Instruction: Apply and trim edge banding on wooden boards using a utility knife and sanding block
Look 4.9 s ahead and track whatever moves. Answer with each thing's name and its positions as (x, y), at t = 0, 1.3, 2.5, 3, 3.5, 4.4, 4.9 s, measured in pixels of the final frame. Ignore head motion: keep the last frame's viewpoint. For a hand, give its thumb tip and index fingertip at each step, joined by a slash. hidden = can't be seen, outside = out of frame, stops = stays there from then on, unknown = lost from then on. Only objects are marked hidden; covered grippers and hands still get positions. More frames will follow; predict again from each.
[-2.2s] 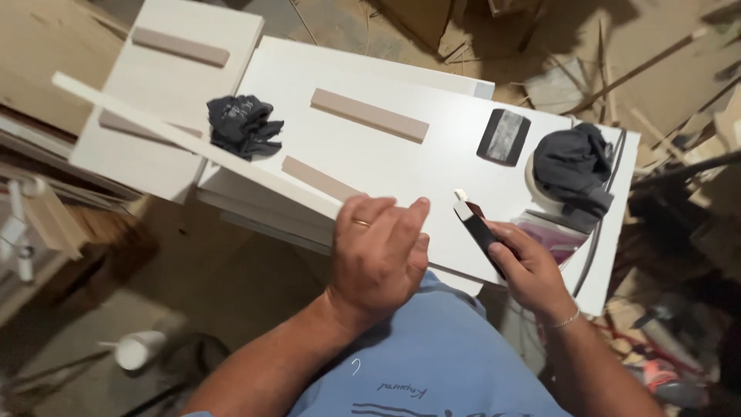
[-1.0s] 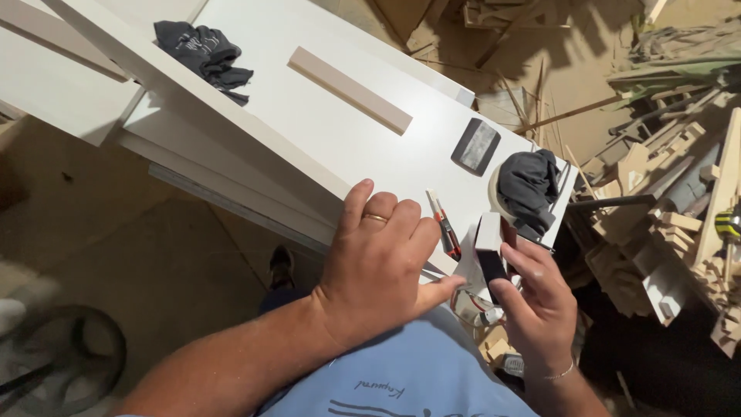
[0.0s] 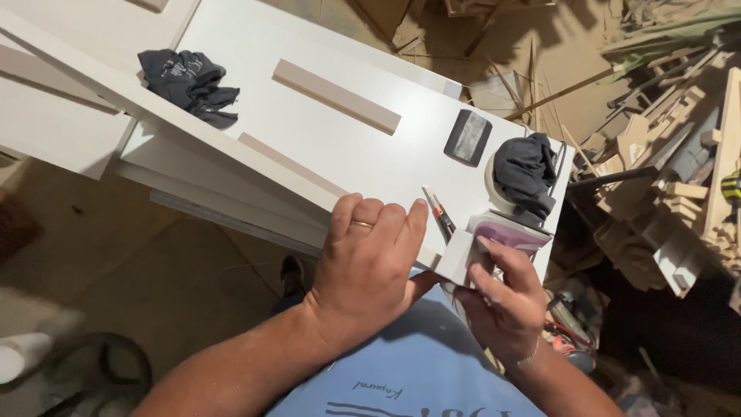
white wooden board: (226, 151) (328, 157) (328, 157) (318, 152) (314, 154) (358, 157) (347, 162)
white sanding block with dark sandpaper sides: (465, 261) (457, 261) (495, 173) (501, 161) (498, 177) (419, 238) (414, 232)
left hand: (401, 261)/(420, 202) (392, 269)/(416, 201) (406, 192)/(386, 169) (406, 196)/(384, 171) (403, 201)/(381, 172) (453, 163)/(423, 191) (441, 213)/(448, 190)
right hand: (464, 289)/(477, 267) (458, 279)/(447, 267) (466, 204)/(478, 171) (472, 190)/(481, 161) (469, 200)/(478, 171) (412, 251)/(417, 233) (408, 247)/(412, 230)

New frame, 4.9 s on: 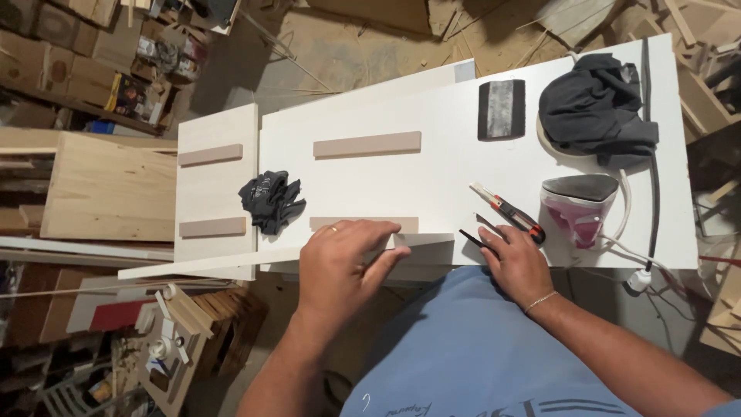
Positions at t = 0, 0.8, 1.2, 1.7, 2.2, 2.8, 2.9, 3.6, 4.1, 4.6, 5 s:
white wooden board: (284, 256) (261, 272) (254, 274) (271, 255) (117, 232) (175, 246) (182, 247) (153, 295) (131, 309) (165, 314) (195, 324)
white sanding block with dark sandpaper sides: (482, 235) (488, 233) (485, 233) (489, 240) (493, 247) (493, 247) (493, 247) (493, 247) (488, 236) stops
left hand: (402, 250)/(400, 226) (403, 253)/(371, 244) (366, 257)/(343, 237) (263, 269)/(226, 267) (45, 295)/(88, 280) (190, 254)/(206, 270) (200, 253)/(214, 267) (63, 313)/(47, 256) (263, 294)/(199, 238) (261, 272)/(224, 258) (259, 258)/(221, 244)
right hand: (485, 250)/(481, 232) (492, 249)/(490, 232) (482, 250)/(488, 229) (430, 243)/(434, 229) (278, 208)/(284, 159) (166, 276)/(165, 278) (163, 279)/(164, 282) (354, 269)/(362, 187) (483, 260)/(488, 220) (489, 252)/(490, 214) (486, 251)/(491, 224)

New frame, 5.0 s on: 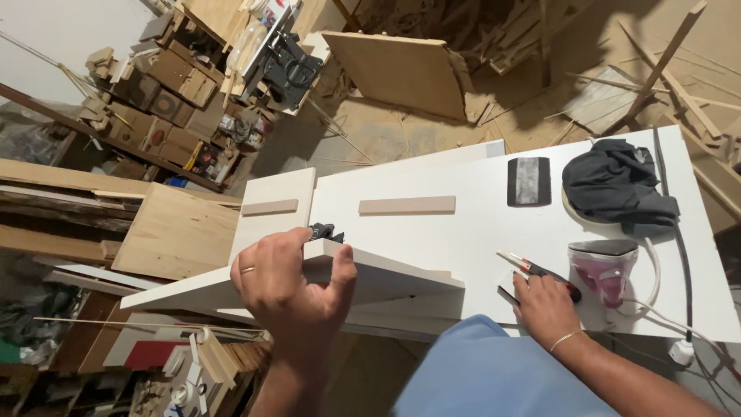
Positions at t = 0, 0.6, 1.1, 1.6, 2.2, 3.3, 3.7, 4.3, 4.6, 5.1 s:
white wooden board: (289, 292) (287, 293) (309, 282) (288, 288) (286, 284) (294, 268) (295, 262) (289, 262) (288, 266) (285, 260)
white sanding block with dark sandpaper sides: (516, 292) (496, 277) (411, 225) (321, 231) (316, 227) (403, 194) (391, 204) (392, 206) (390, 212) (374, 201)
left hand: (340, 248)/(311, 242) (331, 239)/(322, 239) (286, 239)/(298, 234) (285, 243)/(296, 249) (286, 244)/(296, 252) (344, 237)/(316, 214) (309, 233)/(329, 240) (333, 241)/(301, 209) (325, 235)/(317, 232) (362, 229)/(298, 204)
right hand: (517, 310)/(520, 283) (494, 294)/(501, 281) (410, 248)/(401, 209) (340, 259)/(324, 226) (339, 253)/(321, 220) (411, 220)/(402, 189) (405, 228)/(395, 200) (404, 232)/(394, 203) (402, 237)/(392, 208) (385, 230)/(373, 197)

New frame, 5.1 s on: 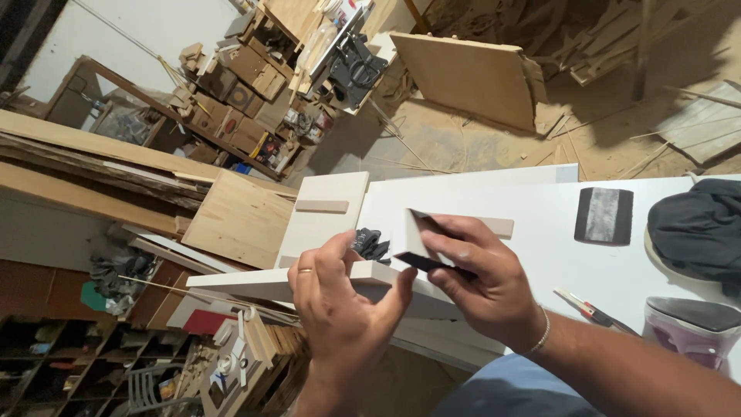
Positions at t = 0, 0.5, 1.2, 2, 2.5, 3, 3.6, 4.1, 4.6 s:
white wooden board: (330, 292) (325, 290) (327, 295) (339, 295) (337, 299) (335, 288) (259, 303) (260, 302) (266, 305)
white sanding block with dark sandpaper sides: (426, 243) (394, 252) (378, 263) (460, 235) (443, 259) (446, 257) (348, 271) (393, 236) (485, 264)
left hand: (411, 269)/(349, 237) (401, 286)/(303, 222) (399, 289)/(306, 228) (402, 293)/(314, 227) (366, 276)/(355, 231) (387, 267)/(354, 222) (381, 289)/(265, 244) (395, 287)/(285, 231) (363, 280)/(353, 308)
right hand: (435, 272)/(426, 236) (408, 276)/(399, 252) (399, 286)/(389, 262) (462, 263)/(461, 236) (451, 285)/(448, 258) (451, 285)/(449, 256) (372, 299)/(341, 271) (421, 267)/(386, 234) (497, 288)/(488, 257)

